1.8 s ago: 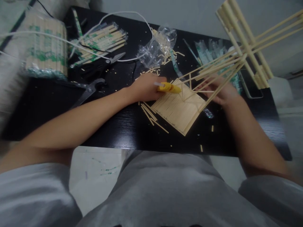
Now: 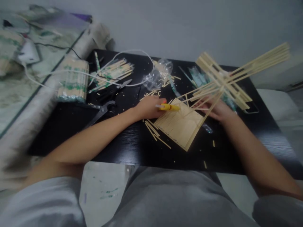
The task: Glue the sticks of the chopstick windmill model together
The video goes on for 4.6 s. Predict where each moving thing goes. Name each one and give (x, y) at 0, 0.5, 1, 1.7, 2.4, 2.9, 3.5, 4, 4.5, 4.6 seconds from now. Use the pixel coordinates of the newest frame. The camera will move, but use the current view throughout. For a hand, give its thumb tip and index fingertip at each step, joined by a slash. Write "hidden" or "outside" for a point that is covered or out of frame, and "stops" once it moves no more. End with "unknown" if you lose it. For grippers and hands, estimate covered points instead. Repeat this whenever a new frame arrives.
yellow hot glue gun: (169, 107) (165, 108) (162, 107) (160, 106) (161, 106) (161, 106) (163, 107) (164, 107) stops
right hand: (193, 98)/(197, 98) (195, 96)/(195, 98) (197, 95)/(194, 97) (198, 93)/(192, 97) (199, 94)/(195, 97) (197, 95)/(196, 98) (191, 96)/(192, 97) (191, 97)/(195, 98) (191, 96)/(195, 96) (191, 94)/(199, 95)

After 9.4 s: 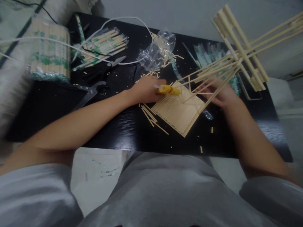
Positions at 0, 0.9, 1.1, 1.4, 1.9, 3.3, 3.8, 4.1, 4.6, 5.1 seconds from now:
yellow hot glue gun: (168, 90) (168, 90) (168, 90) (168, 90) (168, 90) (161, 92) (159, 91) (159, 90) (162, 90) (172, 90)
left hand: (160, 93)/(161, 90) (160, 94)/(162, 91) (160, 94)/(162, 91) (161, 94)/(161, 91) (161, 94)/(162, 91) (158, 93)/(154, 93) (157, 92)/(153, 93) (157, 92)/(153, 92) (160, 93)/(155, 92) (164, 94)/(162, 92)

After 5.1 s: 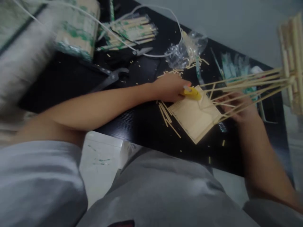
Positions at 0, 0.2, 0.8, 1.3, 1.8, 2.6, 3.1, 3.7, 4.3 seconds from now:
yellow hot glue gun: (191, 93) (189, 95) (179, 93) stops
left hand: (181, 95)/(179, 93) (180, 96)/(179, 93) (176, 94)/(172, 93) (173, 92)/(171, 92) (173, 91)/(170, 91) (172, 91)/(168, 91) (173, 90)/(169, 91) (174, 91)/(170, 91) (175, 93)/(171, 91)
right hand: (217, 90)/(221, 94) (217, 90)/(220, 93) (217, 87)/(217, 89) (223, 85)/(222, 91) (227, 84)/(222, 91) (224, 82)/(221, 91) (222, 83)/(220, 90) (220, 84)/(222, 90) (216, 86)/(217, 86)

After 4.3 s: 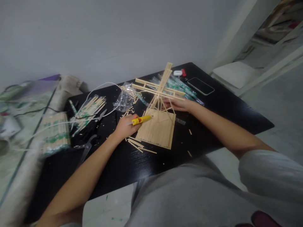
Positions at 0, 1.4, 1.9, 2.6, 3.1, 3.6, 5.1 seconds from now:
yellow hot glue gun: (141, 120) (144, 119) (144, 118) (145, 118) (145, 118) (145, 118) (147, 117)
left hand: (140, 123)/(137, 123) (142, 122)/(139, 122) (141, 122)/(140, 122) (141, 123)/(140, 121) (141, 122)/(140, 121) (141, 122)/(140, 122) (143, 122)/(142, 119)

